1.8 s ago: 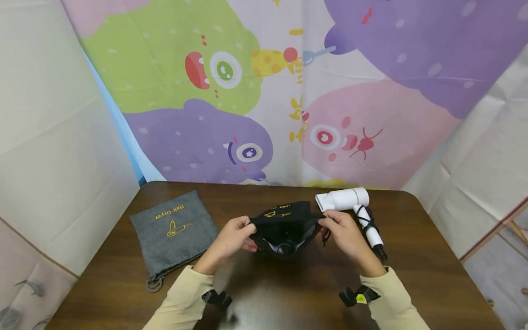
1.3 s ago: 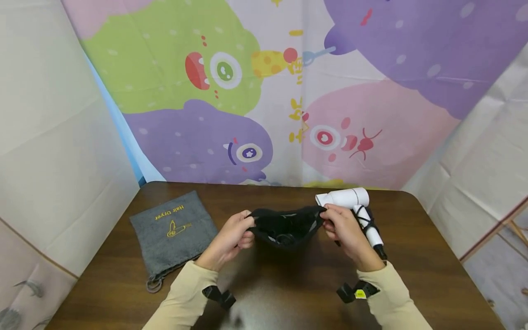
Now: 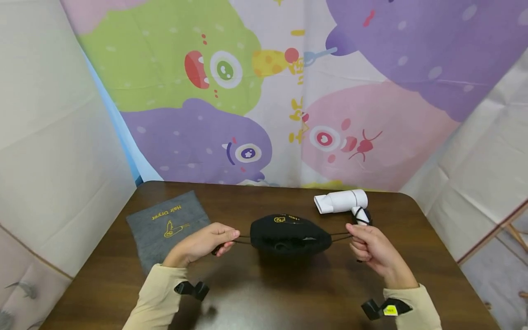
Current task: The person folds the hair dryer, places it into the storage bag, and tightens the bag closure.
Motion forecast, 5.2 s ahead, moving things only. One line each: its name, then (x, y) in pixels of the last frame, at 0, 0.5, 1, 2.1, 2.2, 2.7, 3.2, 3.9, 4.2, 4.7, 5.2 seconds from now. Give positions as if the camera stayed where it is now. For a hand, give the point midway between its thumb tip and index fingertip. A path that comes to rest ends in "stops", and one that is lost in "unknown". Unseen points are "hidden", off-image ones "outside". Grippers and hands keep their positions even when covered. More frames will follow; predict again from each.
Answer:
black drawstring bag: (290, 235) (284, 230) (280, 232) (289, 229) (290, 229) (289, 232) (285, 233) (277, 220) (277, 218) stops
left hand: (231, 237) (213, 248) (217, 238) (241, 236) (243, 237) (250, 239) (264, 238) (263, 227) (262, 224) (254, 217) (258, 204)
right hand: (348, 231) (362, 238) (359, 229) (343, 235) (337, 237) (316, 243) (300, 239) (291, 226) (291, 222) (300, 217) (313, 217)

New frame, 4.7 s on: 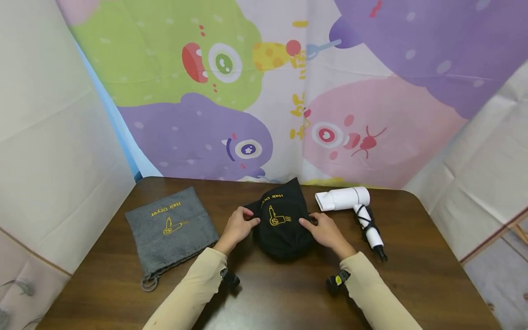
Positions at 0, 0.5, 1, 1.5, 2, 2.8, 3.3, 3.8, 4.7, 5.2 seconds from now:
white folding hair dryer: (354, 202) (354, 202) (354, 202) (354, 202) (354, 202) (356, 202) (356, 202) (356, 204) (352, 214) (353, 211)
left hand: (254, 215) (258, 202) (272, 193) (291, 188) (312, 188) (325, 197) (326, 199) (324, 203) (324, 216) (327, 213)
right hand: (301, 215) (314, 215) (320, 214) (330, 214) (344, 211) (364, 213) (364, 220) (366, 226) (362, 232) (362, 230)

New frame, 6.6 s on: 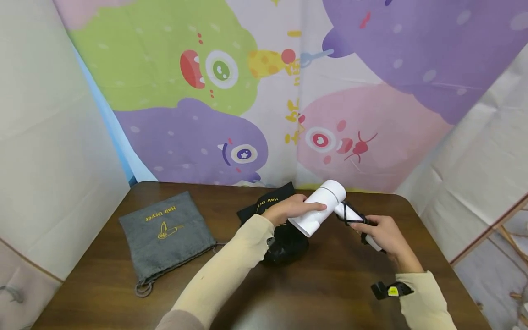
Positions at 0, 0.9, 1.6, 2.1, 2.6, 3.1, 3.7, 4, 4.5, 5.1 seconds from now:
white folding hair dryer: (330, 203) (317, 206) (302, 212) (296, 212) (295, 218) (293, 219) (294, 219) (292, 221) (293, 223) (291, 228)
left hand: (314, 206) (305, 209) (290, 213) (283, 215) (283, 218) (282, 218) (283, 216) (282, 216) (282, 218) (284, 223)
right hand: (346, 221) (337, 224) (330, 229) (324, 229) (323, 228) (322, 227) (312, 227) (307, 228) (308, 228) (303, 229)

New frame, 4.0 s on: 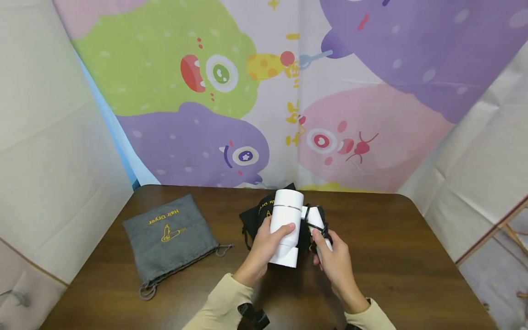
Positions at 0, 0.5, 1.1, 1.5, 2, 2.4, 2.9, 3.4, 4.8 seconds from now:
left hand: (283, 218) (284, 220) (285, 224) (285, 223) (282, 220) (278, 220) (279, 221) (279, 223) (242, 225)
right hand: (308, 229) (309, 229) (305, 230) (304, 230) (301, 229) (301, 233) (299, 236) (304, 235) (308, 234)

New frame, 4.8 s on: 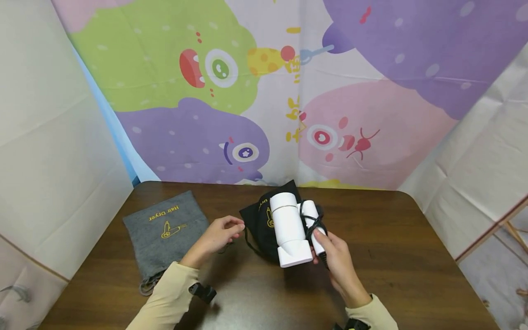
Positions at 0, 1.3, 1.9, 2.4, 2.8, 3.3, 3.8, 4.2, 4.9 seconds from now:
white folding hair dryer: (295, 225) (295, 229) (296, 230) (296, 229) (295, 230) (292, 231) (290, 234) (286, 238) (275, 246)
gray drawstring bag: (167, 233) (167, 233) (170, 233) (170, 234) (171, 233) (175, 236) (182, 241) (192, 246) (203, 248)
left hand: (241, 222) (200, 243) (197, 248) (196, 246) (198, 241) (203, 234) (209, 230) (216, 227) (227, 225)
right hand: (308, 232) (308, 235) (310, 235) (310, 234) (309, 235) (306, 234) (304, 237) (300, 240) (289, 245)

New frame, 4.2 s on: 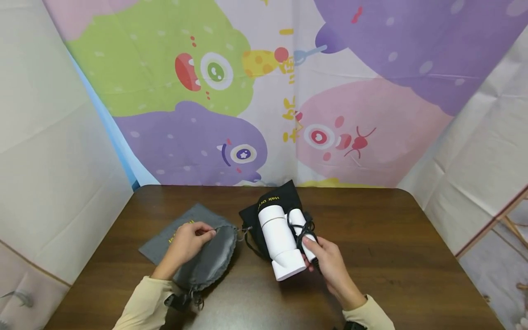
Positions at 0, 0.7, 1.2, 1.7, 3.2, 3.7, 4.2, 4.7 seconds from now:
white folding hair dryer: (285, 237) (273, 246) (267, 252) (259, 261) (251, 282) (257, 279) (255, 277) (243, 275)
gray drawstring bag: (191, 247) (201, 250) (204, 251) (209, 252) (217, 254) (230, 237) (233, 233) (223, 232)
left hand: (215, 229) (226, 226) (227, 223) (236, 223) (255, 228) (263, 236) (250, 245) (238, 247)
right hand: (298, 240) (287, 244) (283, 250) (273, 258) (257, 274) (262, 261) (261, 260) (247, 256)

